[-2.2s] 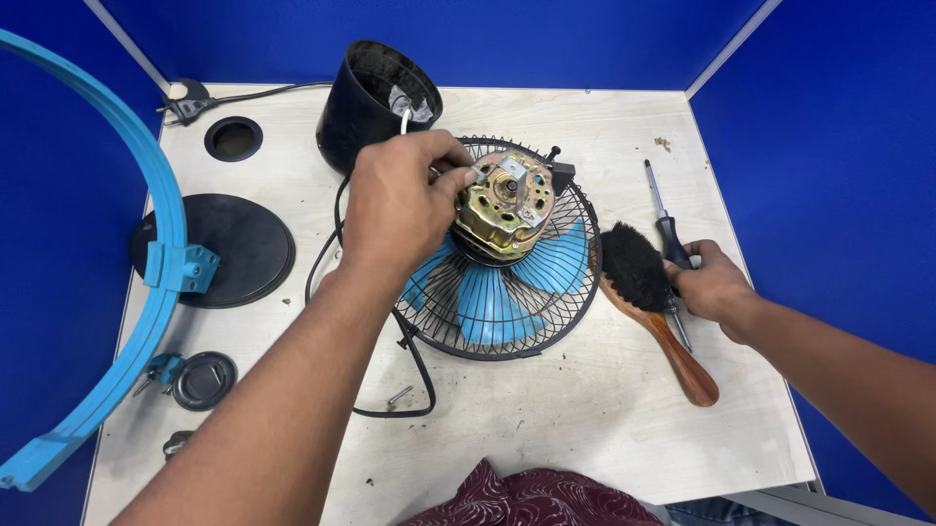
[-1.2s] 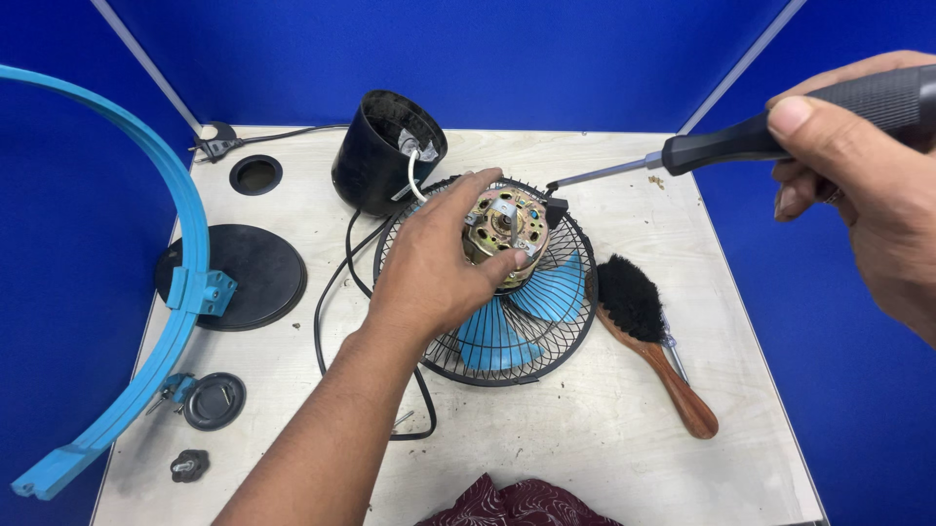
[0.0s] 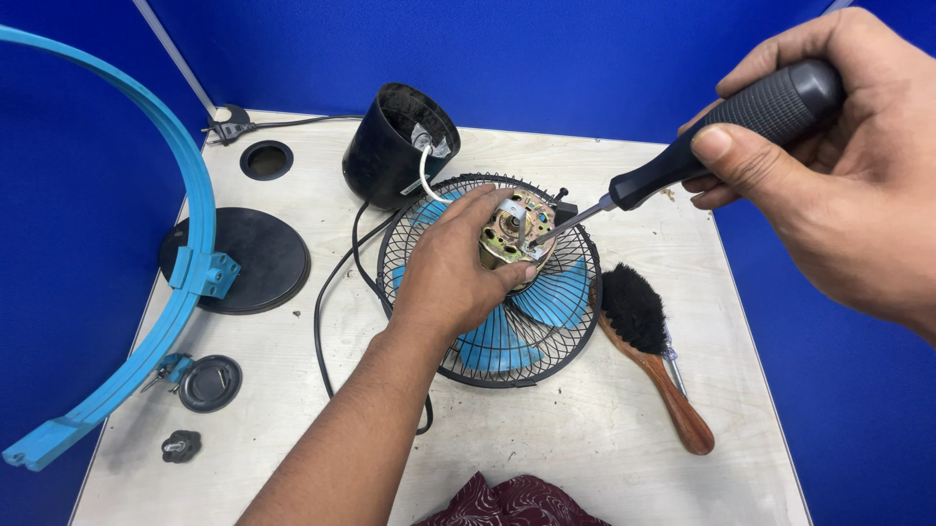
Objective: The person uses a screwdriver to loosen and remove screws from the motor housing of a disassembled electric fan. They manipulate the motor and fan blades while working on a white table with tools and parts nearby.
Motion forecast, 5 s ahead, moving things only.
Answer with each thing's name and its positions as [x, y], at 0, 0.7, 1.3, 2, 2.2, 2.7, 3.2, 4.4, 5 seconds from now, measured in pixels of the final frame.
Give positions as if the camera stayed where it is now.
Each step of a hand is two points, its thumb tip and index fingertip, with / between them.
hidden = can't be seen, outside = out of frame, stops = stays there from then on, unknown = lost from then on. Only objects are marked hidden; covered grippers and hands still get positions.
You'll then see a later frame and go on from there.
black-handled screwdriver: [673, 164] [593, 161] [596, 151] [634, 161] [638, 165] [630, 166] [630, 164] [610, 151] [608, 139]
left hand: [537, 279]/[509, 190] [535, 278]/[508, 186] [534, 281]/[509, 189] [468, 280]/[441, 271] [502, 308]/[488, 307] [513, 305]/[492, 313] [421, 309]/[413, 310] [533, 263]/[513, 192] [515, 269]/[513, 200]
right hand: [706, 126]/[741, 79] [601, 123]/[576, 86] [624, 111]/[590, 58] [645, 61]/[687, 40] [631, 87]/[682, 53] [627, 97]/[670, 46] [634, 101]/[669, 58] [640, 118]/[624, 64] [643, 81]/[623, 32]

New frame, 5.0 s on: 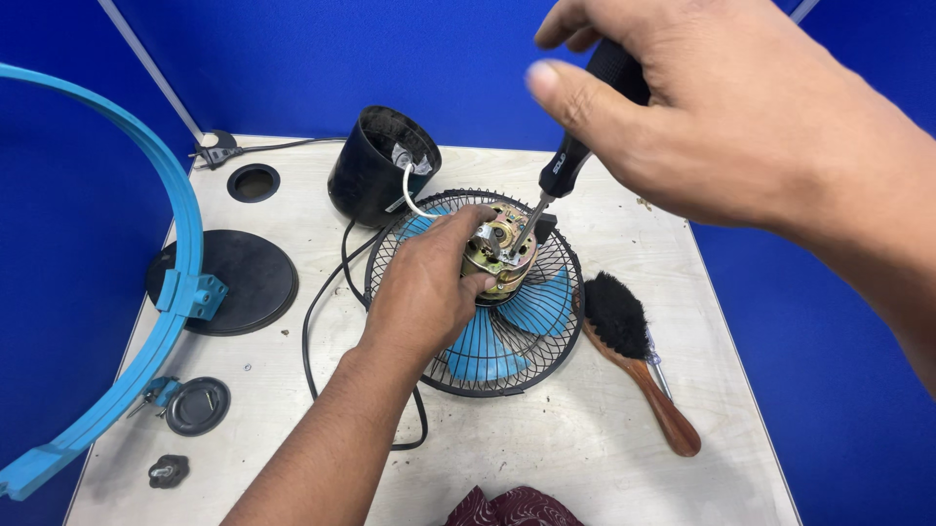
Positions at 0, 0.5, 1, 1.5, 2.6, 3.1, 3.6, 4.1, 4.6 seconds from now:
black-handled screwdriver: [569, 158] [581, 166] [568, 160] [558, 165] [751, 24] [698, 150] [680, 182] [675, 187] [639, 212]
bent metal bracket: [490, 240] [490, 242] [491, 240] [489, 242] [473, 192] [296, 359] [291, 377] [271, 400] [255, 406]
left hand: [495, 283]/[491, 216] [493, 284]/[489, 217] [494, 282]/[488, 219] [503, 280]/[485, 221] [472, 188]/[457, 195] [287, 353]/[276, 363] [266, 367]/[255, 377] [248, 384]/[244, 386] [483, 314]/[448, 204]
right hand: [594, 104]/[577, 61] [584, 124]/[576, 83] [590, 136]/[576, 77] [604, 164]/[542, 112] outside [806, 68]/[777, 55] [767, 110]/[768, 96] [757, 111]/[754, 105] [684, 159]/[693, 138]

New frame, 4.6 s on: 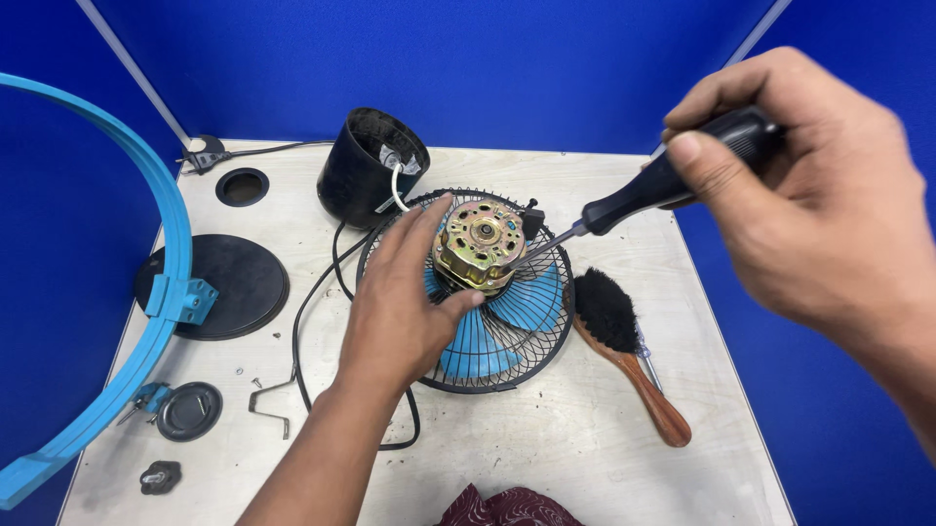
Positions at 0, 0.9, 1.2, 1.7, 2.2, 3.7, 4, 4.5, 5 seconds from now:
black-handled screwdriver: [636, 196] [596, 213] [604, 205] [611, 201] [665, 175] [566, 157] [523, 150] [474, 152] [466, 150]
left hand: [481, 303]/[446, 193] [513, 300]/[489, 193] [508, 306]/[483, 199] [500, 280]/[494, 253] [491, 272]/[505, 263] [402, 256]/[397, 233] [445, 257]/[437, 230] stops
right hand: [680, 142]/[688, 121] [612, 192]/[621, 145] [632, 177]/[641, 134] [643, 164]/[660, 124] [742, 102]/[752, 78] [599, 85]/[619, 62] [537, 111]/[550, 71] [462, 127]/[455, 66] [456, 128]/[436, 66]

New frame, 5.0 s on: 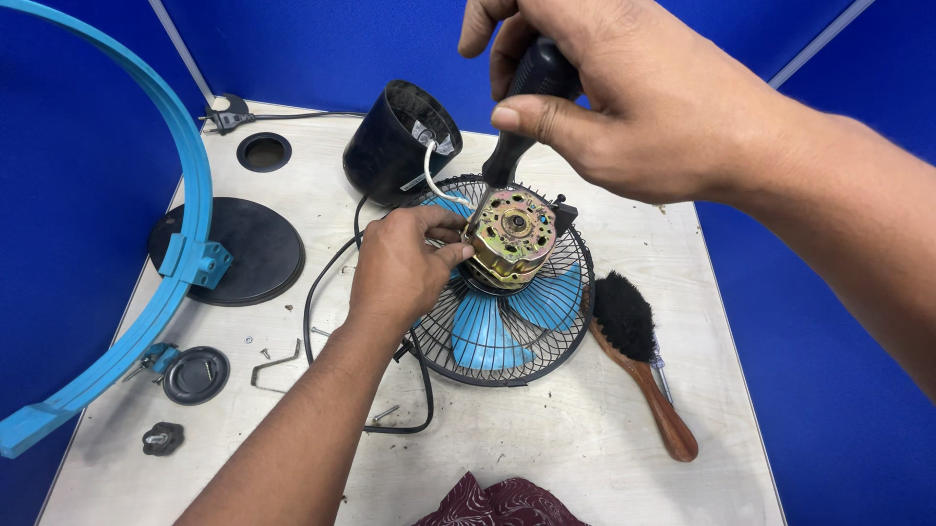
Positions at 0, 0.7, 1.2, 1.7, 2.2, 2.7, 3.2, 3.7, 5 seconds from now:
black-handled screwdriver: [512, 143] [509, 131] [551, 109] [659, 97] [682, 108] [700, 205] [693, 252] [711, 244] [586, 137]
left hand: [469, 250]/[462, 224] [463, 243]/[462, 226] [464, 240]/[465, 232] [470, 226]/[467, 223] [462, 236]/[466, 229] [469, 236]/[468, 231] [462, 241]/[460, 237] [445, 246]/[460, 213] [466, 243]/[462, 243]
right hand: [505, 118]/[491, 50] [519, 89]/[514, 52] [587, 48]/[589, 28] [729, 22]/[727, 15] [755, 40]/[759, 27] [801, 160]/[829, 142] [800, 223]/[795, 228] [837, 220]/[826, 223] [634, 86]/[664, 26]

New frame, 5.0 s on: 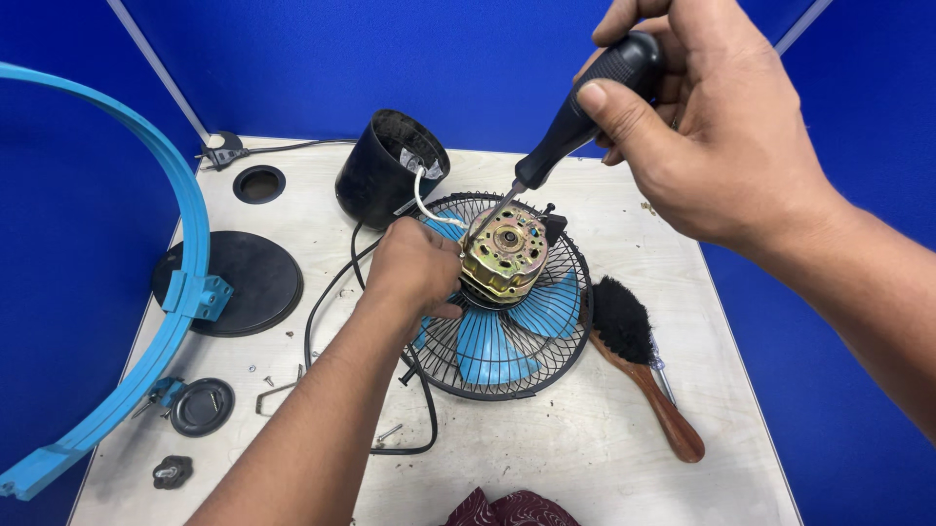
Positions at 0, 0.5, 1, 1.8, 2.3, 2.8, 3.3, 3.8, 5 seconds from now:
black-handled screwdriver: [553, 146] [510, 155] [516, 155] [522, 158] [522, 150] [508, 153] [517, 143] stops
left hand: [456, 255]/[453, 255] [439, 270]/[453, 252] [449, 276]/[441, 253] [463, 263]/[474, 253] [478, 258]/[470, 254] [487, 251]/[473, 249] [487, 253]/[471, 245] [486, 257]/[480, 240] [485, 261]/[494, 244]
right hand: [591, 96]/[612, 39] [510, 137]/[514, 62] [532, 111]/[533, 43] [541, 117]/[539, 50] [545, 115]/[544, 45] [515, 123]/[513, 54] [520, 94]/[528, 61] [524, 92]/[515, 74] [509, 95]/[520, 68]

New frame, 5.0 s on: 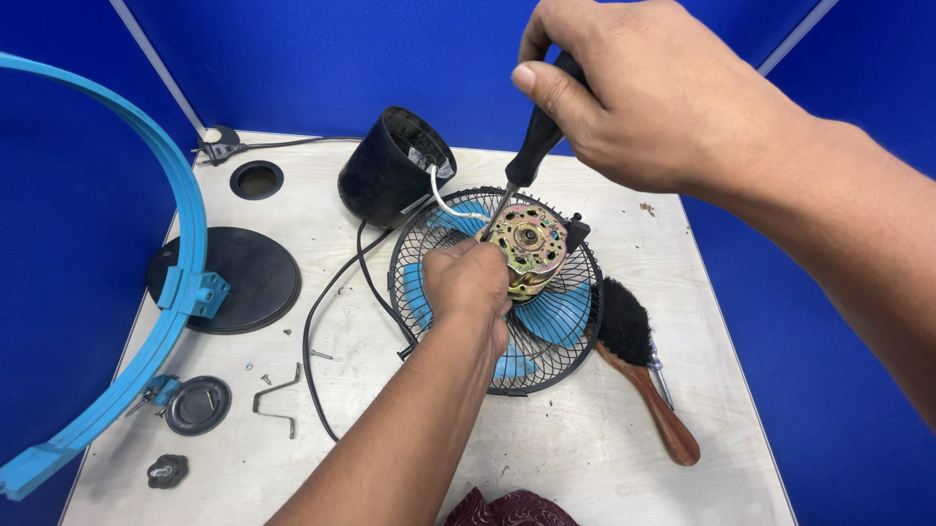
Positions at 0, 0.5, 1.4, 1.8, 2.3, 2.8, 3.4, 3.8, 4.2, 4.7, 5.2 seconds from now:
black-handled screwdriver: [534, 146] [534, 144] [529, 148] [657, 43] [756, 175] [747, 211] [711, 188] [692, 181] [684, 192] [689, 235] [659, 259]
fan motor with grille and blue blades: [510, 276] [511, 274] [508, 274] [514, 278] [508, 274] [528, 290] [531, 287] [531, 290] [524, 291] [519, 296] [513, 305]
black cylindrical motor cover: [395, 167] [395, 167] [395, 167] [395, 167] [395, 167] [470, 154] [465, 161] stops
left hand: [496, 262]/[504, 245] [498, 253]/[496, 240] [494, 251]/[483, 240] [503, 255]/[465, 235] [552, 277]/[491, 194] [512, 304]/[556, 216] [541, 309]/[520, 210] [546, 324]/[512, 215] [539, 330]/[520, 220] [543, 323]/[524, 226] [536, 328]/[522, 230]
right hand: [533, 95]/[543, 68] [523, 99]/[540, 84] [569, 149]/[536, 110] [781, 15]/outside [823, 157]/[834, 132] [798, 194]/[798, 169] [741, 167]/[742, 145] [710, 160]/[722, 135] [694, 159]/[710, 151] [704, 210]/[723, 191] [673, 239]/[697, 212]

